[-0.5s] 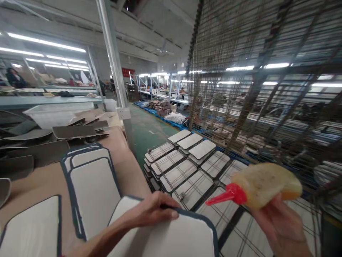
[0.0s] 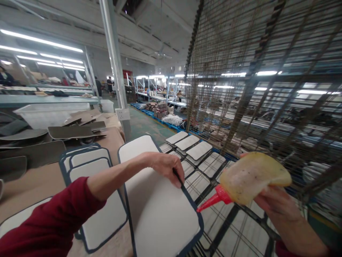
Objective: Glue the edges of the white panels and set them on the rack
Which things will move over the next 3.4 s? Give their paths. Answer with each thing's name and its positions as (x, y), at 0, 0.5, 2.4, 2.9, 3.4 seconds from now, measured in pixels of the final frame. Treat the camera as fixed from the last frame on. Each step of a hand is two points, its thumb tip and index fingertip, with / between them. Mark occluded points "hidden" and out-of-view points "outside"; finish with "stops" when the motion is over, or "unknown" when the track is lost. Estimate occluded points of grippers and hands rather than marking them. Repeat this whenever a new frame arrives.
white panel with dark border: (158, 200) (140, 201) (130, 188) (130, 187) (128, 186)
yellowish glue bottle with red nozzle: (239, 175) (226, 171) (229, 171) (229, 175) (229, 180)
left hand: (183, 197)/(181, 192) (163, 195)/(166, 190) (157, 164)/(152, 166) (156, 162)/(150, 166) (155, 161)/(148, 165)

